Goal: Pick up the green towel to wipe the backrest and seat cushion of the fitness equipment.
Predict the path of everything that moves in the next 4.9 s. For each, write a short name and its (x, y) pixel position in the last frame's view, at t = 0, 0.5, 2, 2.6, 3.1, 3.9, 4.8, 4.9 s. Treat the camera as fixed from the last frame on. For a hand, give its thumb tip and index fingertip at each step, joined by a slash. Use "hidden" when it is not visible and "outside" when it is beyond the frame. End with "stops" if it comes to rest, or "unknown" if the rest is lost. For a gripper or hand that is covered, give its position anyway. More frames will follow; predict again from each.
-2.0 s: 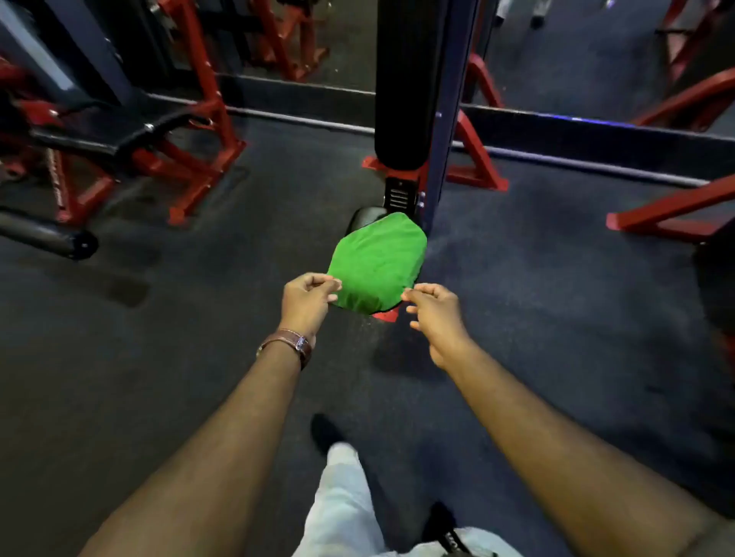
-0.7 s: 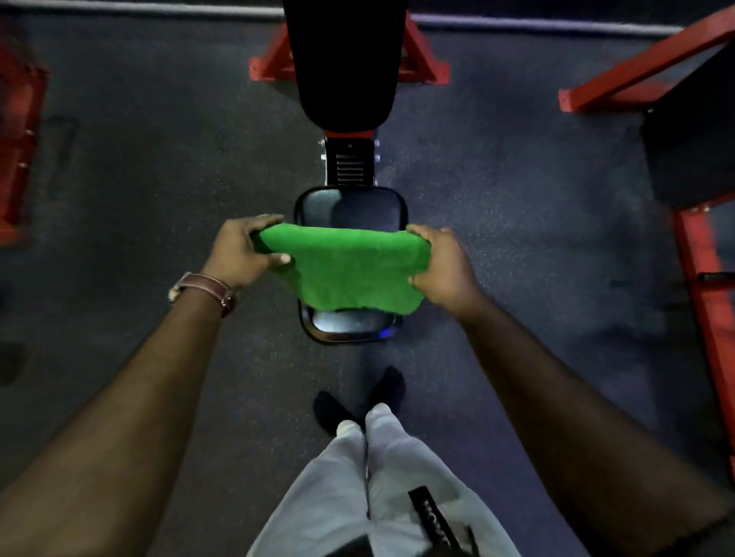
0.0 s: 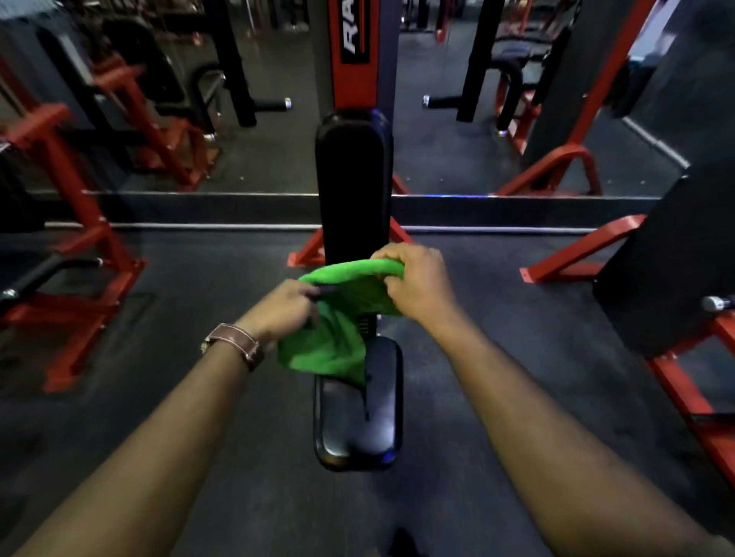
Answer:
green towel: (339, 308) (364, 252) (377, 180) (349, 180) (365, 183) (354, 176) (351, 183) (360, 183)
left hand: (325, 313)/(343, 294) (343, 259)/(344, 225) (365, 104)/(373, 108) (344, 108)/(361, 109) (320, 150)/(324, 131) (325, 207)/(339, 216) (328, 225)/(339, 234) (325, 215)/(340, 229)
right hand: (391, 275)/(370, 259) (380, 282)/(415, 255) (400, 187)/(389, 168) (331, 182)/(364, 175) (355, 177)/(382, 175) (333, 189)/(353, 174) (330, 192)/(346, 176) (348, 182)/(368, 170)

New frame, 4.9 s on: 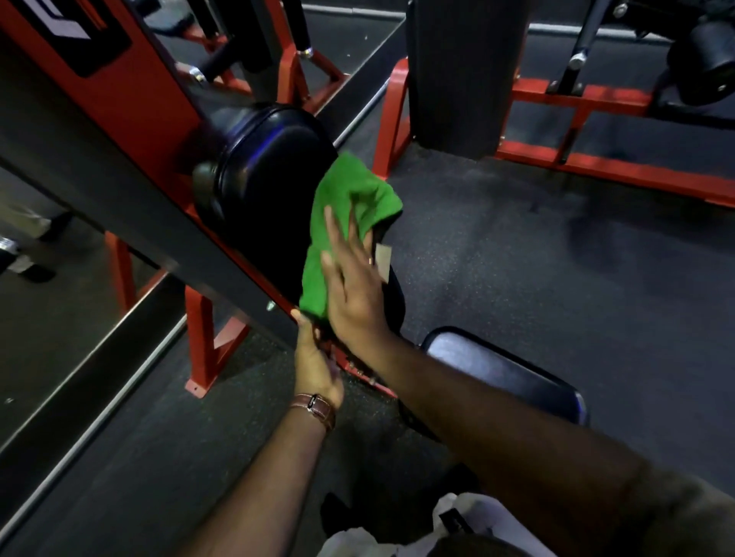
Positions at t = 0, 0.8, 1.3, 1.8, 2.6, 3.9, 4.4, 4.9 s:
green towel: (345, 224) (370, 305) (393, 284) (393, 292) (391, 283) (378, 251) (351, 208) (215, 150)
left hand: (307, 311)/(331, 303) (347, 352)/(363, 341) (341, 344)/(356, 344) (342, 347)/(367, 340) (324, 337)/(343, 324) (272, 252)/(255, 244) stops
right hand: (327, 239)/(334, 197) (355, 317)/(365, 281) (381, 284)/(395, 257) (377, 310)/(396, 278) (397, 263)/(384, 261) (376, 216)/(361, 212) (349, 168)/(338, 158) (184, 163)/(173, 135)

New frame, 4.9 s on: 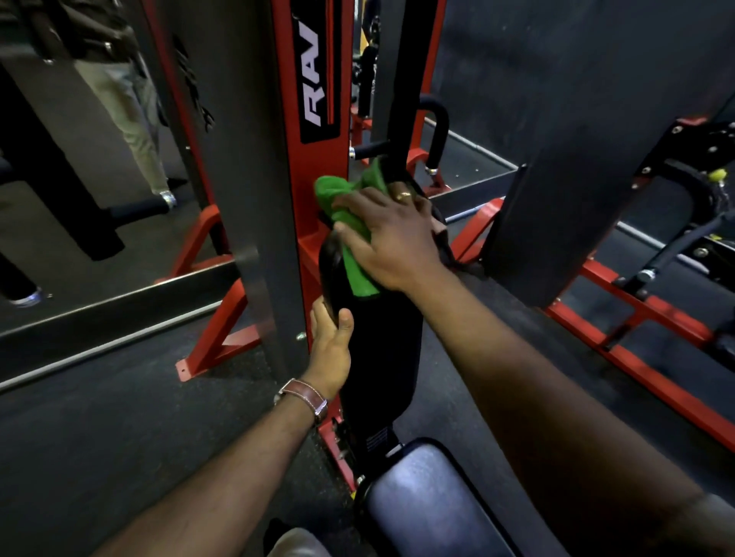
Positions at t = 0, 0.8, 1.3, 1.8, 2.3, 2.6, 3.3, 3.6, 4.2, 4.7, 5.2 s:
green towel: (358, 224) (340, 248) (343, 264) (337, 309) (347, 371) (348, 393) (358, 437) (392, 432) (400, 429) (318, 490) outside
left hand: (351, 303)/(334, 290) (372, 216)/(361, 189) (366, 290)/(314, 263) (343, 311)/(315, 301) (358, 376)/(337, 371) (373, 406)/(337, 392) (377, 459)/(370, 459) (405, 457)/(418, 457) (378, 465)/(387, 469) (265, 506)/(289, 497) outside
right hand: (338, 224)/(338, 202) (353, 237)/(342, 227) (375, 293)/(380, 260) (359, 324)/(350, 300) (374, 404)/(364, 380) (378, 433)/(374, 394) (391, 483)/(396, 436) (416, 510)/(415, 468) (426, 434)/(419, 424) (339, 524)/(347, 456) outside

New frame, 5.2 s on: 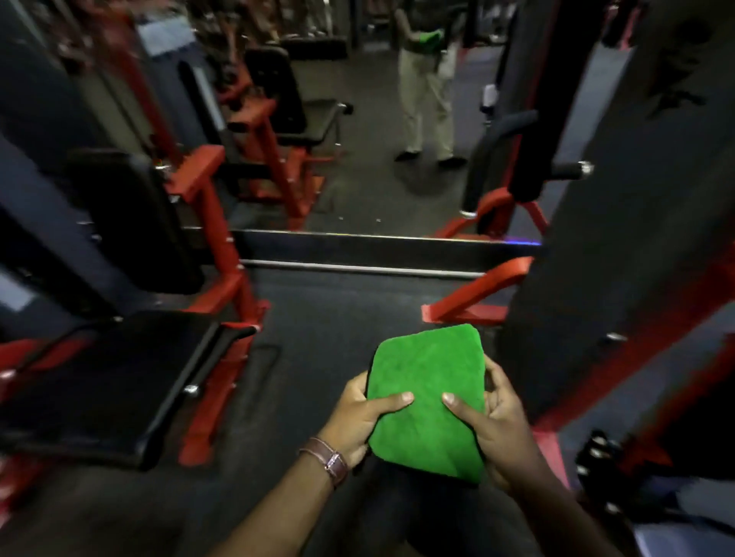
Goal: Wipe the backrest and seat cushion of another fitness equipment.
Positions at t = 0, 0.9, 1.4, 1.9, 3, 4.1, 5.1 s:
green towel: (427, 400) (230, 258) (131, 207) (76, 162) (97, 182) (99, 183) (133, 222)
left hand: (413, 407)/(407, 381) (237, 275)/(205, 249) (149, 218)/(122, 205) (95, 153)/(76, 162) (107, 173)/(91, 182) (99, 175)/(75, 174) (138, 207)/(116, 209)
right hand: (443, 405)/(464, 359) (252, 264)/(242, 238) (157, 207)/(130, 189) (109, 162)/(94, 153) (114, 165)/(107, 160) (119, 164)/(103, 152) (117, 164)/(103, 153)

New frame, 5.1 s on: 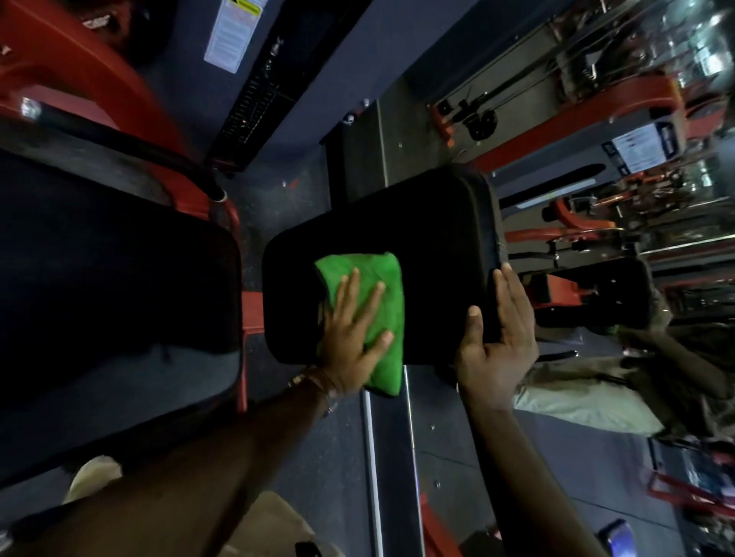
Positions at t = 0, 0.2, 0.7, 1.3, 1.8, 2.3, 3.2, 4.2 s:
green towel: (363, 316) (400, 266) (388, 293) (380, 296) (346, 277) (351, 291) (322, 272) (306, 282)
left hand: (396, 322)/(385, 275) (427, 264)/(420, 218) (420, 309)/(415, 264) (416, 305)/(409, 262) (364, 273)/(355, 240) (379, 289)/(367, 253) (349, 266)/(334, 232) (337, 274)/(313, 250)
right hand: (481, 306)/(502, 276) (479, 304)/(501, 275) (479, 303)/(500, 272) (478, 305)/(499, 272) (418, 310)/(431, 265) (385, 293)/(389, 257) (416, 270)/(420, 228) (411, 205)/(410, 178)

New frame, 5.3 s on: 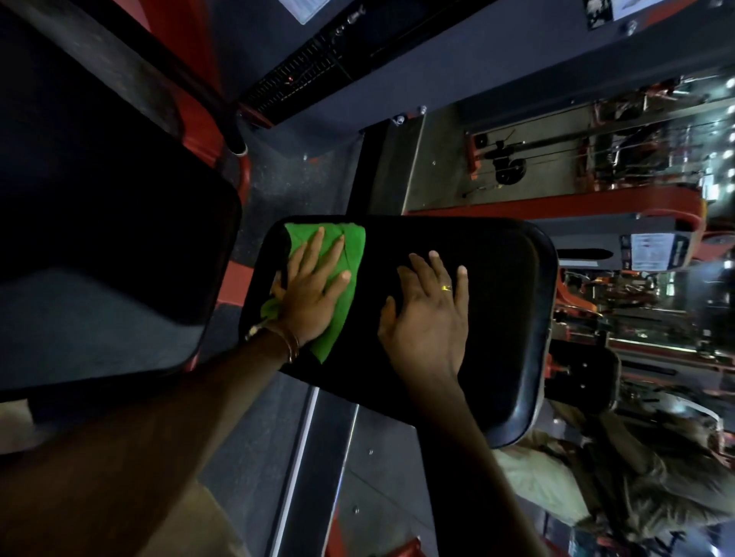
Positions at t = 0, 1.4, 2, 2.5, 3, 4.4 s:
green towel: (318, 281) (267, 348) (314, 377) (366, 409) (507, 438) (528, 356)
left hand: (343, 274)/(340, 236) (278, 335)/(282, 326) unknown
right hand: (393, 301)/(405, 272) (354, 326)/(350, 310) (325, 408)/(319, 383) (385, 460)/(381, 427) (572, 474)/(556, 432) (525, 336)/(559, 304)

